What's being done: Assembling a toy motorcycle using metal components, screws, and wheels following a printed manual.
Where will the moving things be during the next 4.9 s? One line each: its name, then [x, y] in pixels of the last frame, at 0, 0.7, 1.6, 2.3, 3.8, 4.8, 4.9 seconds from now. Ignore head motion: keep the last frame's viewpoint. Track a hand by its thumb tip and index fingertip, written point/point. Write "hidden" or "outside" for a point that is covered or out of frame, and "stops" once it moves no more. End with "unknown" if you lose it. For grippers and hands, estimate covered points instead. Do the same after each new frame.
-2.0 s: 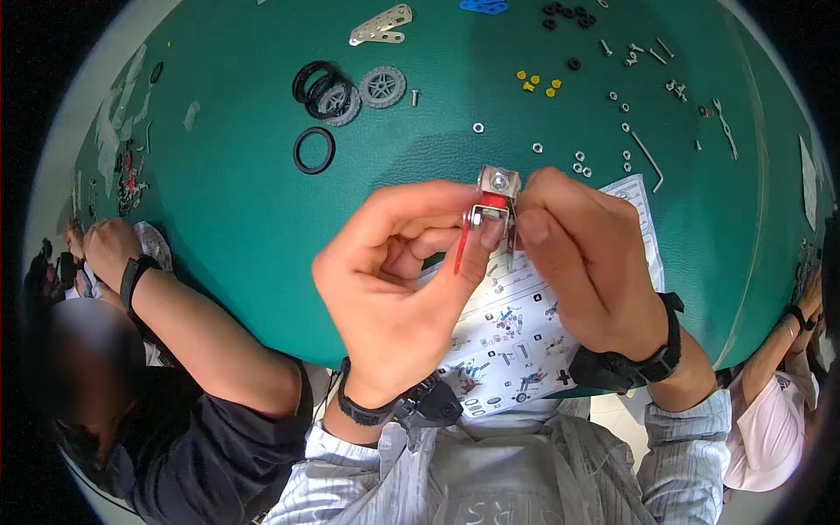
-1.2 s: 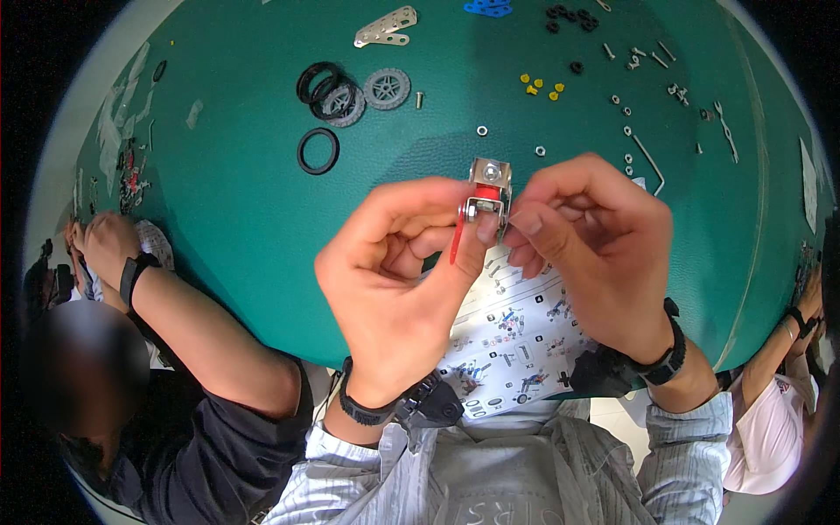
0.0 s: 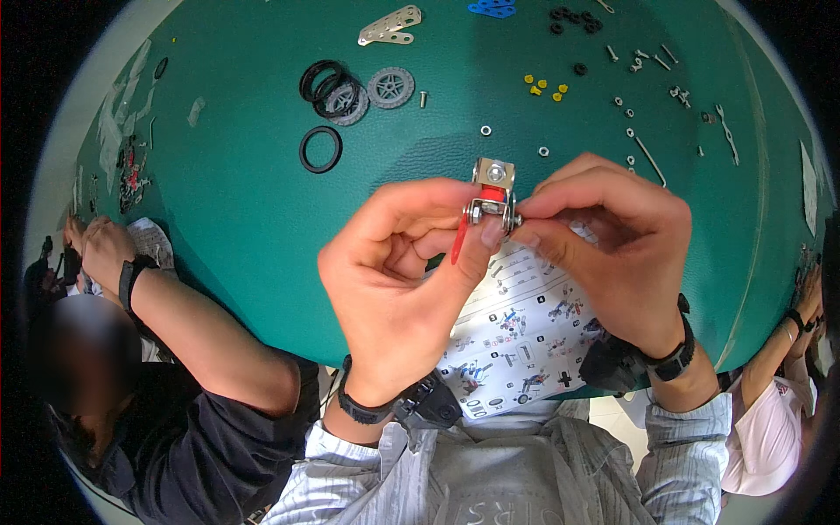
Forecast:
red and silver toy motorcycle frame: [491, 206] [492, 207] [500, 211] [510, 224] [526, 241] [503, 212] [505, 211]
left hand: [483, 229]/[463, 192] [486, 229]/[469, 194] [489, 232]/[471, 191] [485, 235]/[464, 202] [493, 257]/[497, 212] [492, 239]/[475, 193] [494, 241]/[476, 195]
right hand: [526, 239]/[529, 209] [523, 239]/[530, 207] [522, 236]/[525, 216] [528, 226]/[515, 235] [542, 260]/[545, 248] [546, 238]/[543, 212] [541, 240]/[535, 213]

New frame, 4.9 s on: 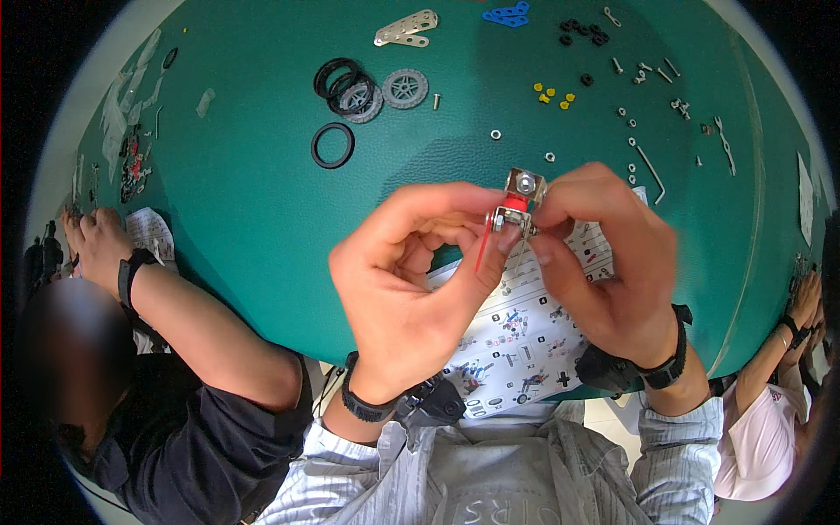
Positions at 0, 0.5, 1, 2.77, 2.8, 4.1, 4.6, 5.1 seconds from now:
red and silver toy motorcycle frame: [513, 214] [518, 210] [530, 193] [536, 206] [536, 206] [536, 212] [537, 213] [525, 205]
left hand: [502, 242]/[487, 198] [498, 239]/[484, 191] [504, 237]/[503, 182] [508, 248]/[506, 187] [507, 248]/[506, 186] [504, 240]/[508, 189] [509, 242]/[511, 194] [509, 235]/[501, 185]
right hand: [546, 243]/[542, 217] [541, 241]/[538, 224] [550, 222]/[547, 225] [545, 237]/[553, 241] [545, 238]/[554, 241] [545, 239]/[551, 231] [552, 230]/[553, 250] [542, 230]/[550, 212]

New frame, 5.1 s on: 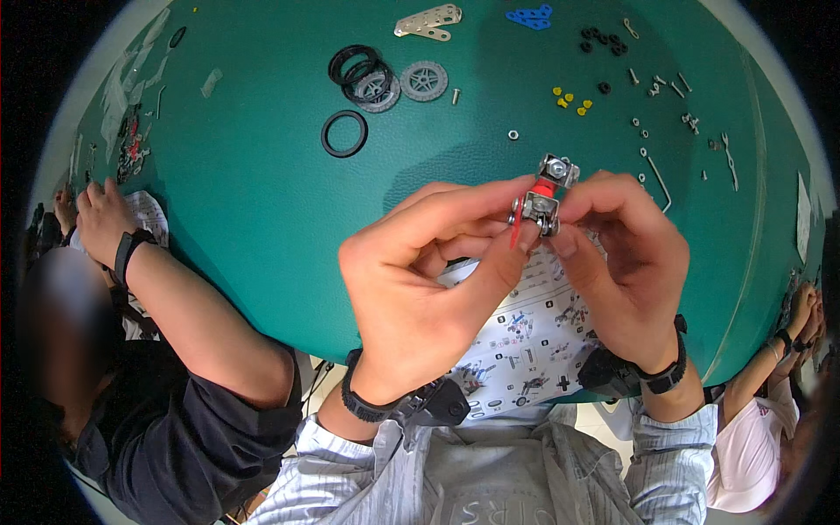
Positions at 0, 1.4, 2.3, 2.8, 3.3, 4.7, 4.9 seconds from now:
red and silver toy motorcycle frame: [539, 206] [539, 205] [544, 210] [547, 220] [543, 219] [539, 217] [548, 223]
left hand: [522, 235]/[517, 185] [520, 234]/[516, 184] [520, 239]/[518, 192] [525, 246]/[528, 200] [516, 242]/[521, 197] [517, 245]/[519, 193] [516, 244]/[519, 202]
right hand: [554, 232]/[563, 215] [552, 237]/[567, 217] [552, 250]/[565, 226] [570, 256]/[578, 238] [555, 254]/[561, 229] [558, 251]/[571, 229] [553, 251]/[565, 232]

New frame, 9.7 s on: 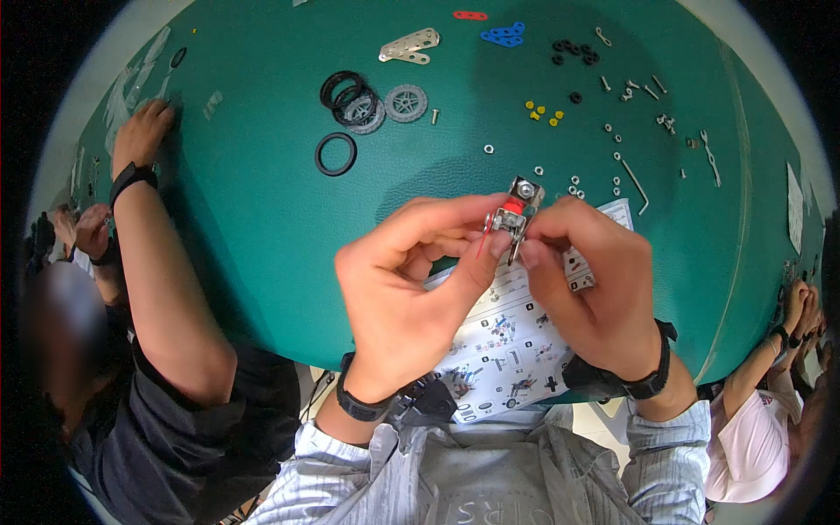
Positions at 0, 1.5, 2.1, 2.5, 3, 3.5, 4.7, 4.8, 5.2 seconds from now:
red and silver toy motorcycle frame: [511, 219] [540, 249] [525, 231] [534, 244] [508, 218] [507, 219] [495, 217] [498, 220] [513, 231]
left hand: [495, 249]/[491, 201] [499, 262]/[516, 216] [503, 258]/[509, 208] [496, 261]/[512, 215] [495, 249]/[494, 198] [497, 248]/[492, 200] [488, 245]/[483, 197] [493, 248]/[491, 200] [501, 252]/[501, 216]
right hand: [524, 256]/[535, 243] [541, 271]/[555, 285] [534, 269]/[551, 263] [543, 256]/[551, 293] [537, 252]/[546, 256] [538, 248]/[550, 233] [527, 254]/[526, 235] stops

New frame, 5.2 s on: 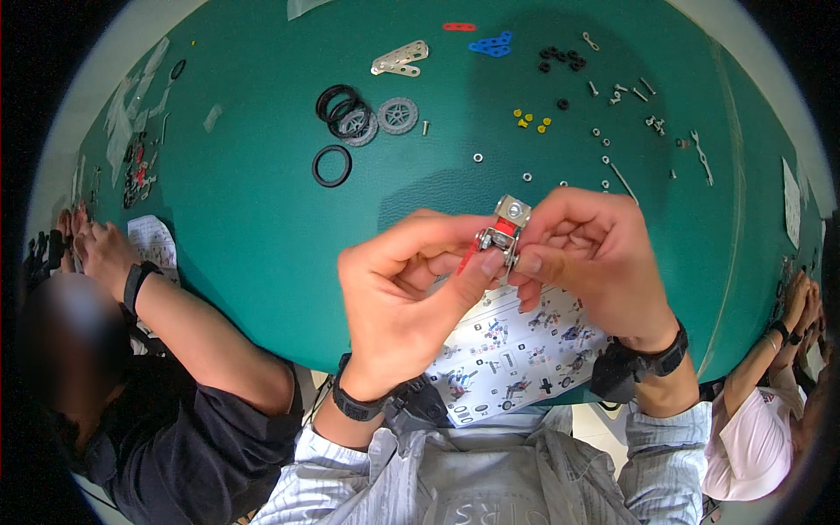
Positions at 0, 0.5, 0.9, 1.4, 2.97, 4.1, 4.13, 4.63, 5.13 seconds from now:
red and silver toy motorcycle frame: [500, 238] [491, 228] [462, 214] [459, 214] [473, 217] [474, 219] [474, 219] [488, 227] [485, 224]
silver hex key: [625, 184] [625, 184] [625, 184] [628, 182] [539, 249] [526, 248] [526, 248] [546, 242] [522, 260]
left hand: [489, 258]/[488, 223] [483, 251]/[481, 207] [460, 240]/[459, 197] [455, 239]/[455, 199] [465, 243]/[466, 201] [468, 251]/[472, 215] [468, 251]/[472, 215] [476, 256]/[485, 225] [479, 254]/[487, 219]
right hand: [518, 256]/[516, 246] [518, 253]/[515, 239] [636, 201]/[636, 181] [658, 202]/[644, 183] [553, 256]/[552, 231] [550, 287]/[527, 238] [550, 288]/[527, 238] [553, 308]/[524, 261] [552, 296]/[535, 258]

